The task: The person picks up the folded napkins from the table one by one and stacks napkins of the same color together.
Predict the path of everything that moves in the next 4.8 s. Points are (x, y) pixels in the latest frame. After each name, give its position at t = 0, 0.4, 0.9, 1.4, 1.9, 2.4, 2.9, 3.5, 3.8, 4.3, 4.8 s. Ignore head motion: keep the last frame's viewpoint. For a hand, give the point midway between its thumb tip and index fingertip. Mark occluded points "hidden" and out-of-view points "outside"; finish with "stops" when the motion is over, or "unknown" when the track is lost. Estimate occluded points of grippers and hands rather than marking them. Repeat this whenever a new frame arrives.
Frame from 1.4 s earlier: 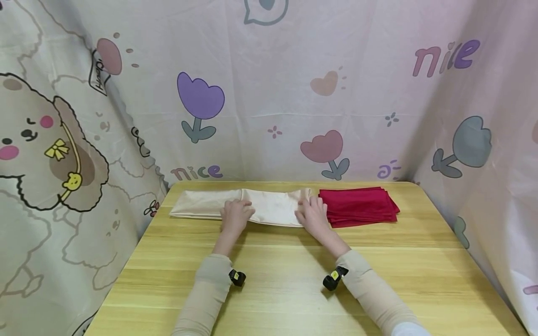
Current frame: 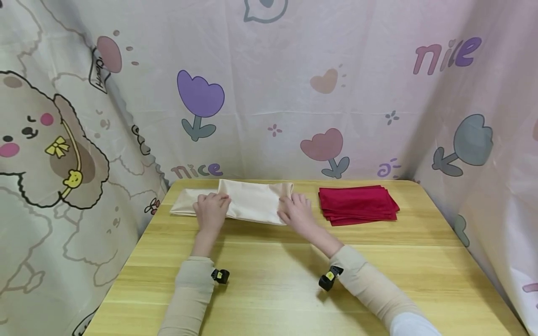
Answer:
folded cream napkin: (255, 202) (248, 201) (237, 200) (229, 200) (223, 198) (220, 196) (215, 194) (212, 193) stops
left hand: (223, 198) (214, 197) (203, 197) (193, 197) (187, 196) (183, 193) (178, 190) (176, 191) (175, 192) stops
right hand: (273, 207) (265, 206) (255, 207) (248, 207) (243, 205) (240, 204) (235, 201) (231, 201) stops

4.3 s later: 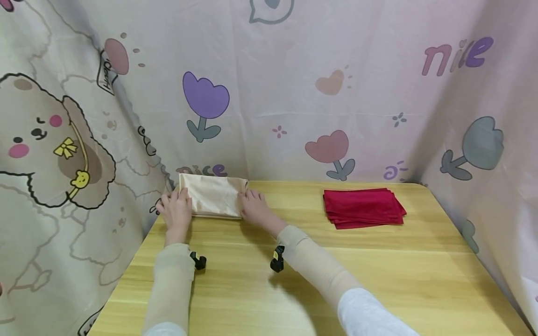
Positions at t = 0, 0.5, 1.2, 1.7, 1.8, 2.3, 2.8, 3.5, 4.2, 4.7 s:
left hand: (180, 193) (181, 196) (183, 200) (182, 200) (182, 200) (182, 203) (178, 203) (174, 204) (180, 200) (188, 198)
right hand: (233, 203) (232, 203) (232, 204) (231, 202) (231, 202) (232, 203) (233, 204) (237, 203) (243, 203) (252, 207)

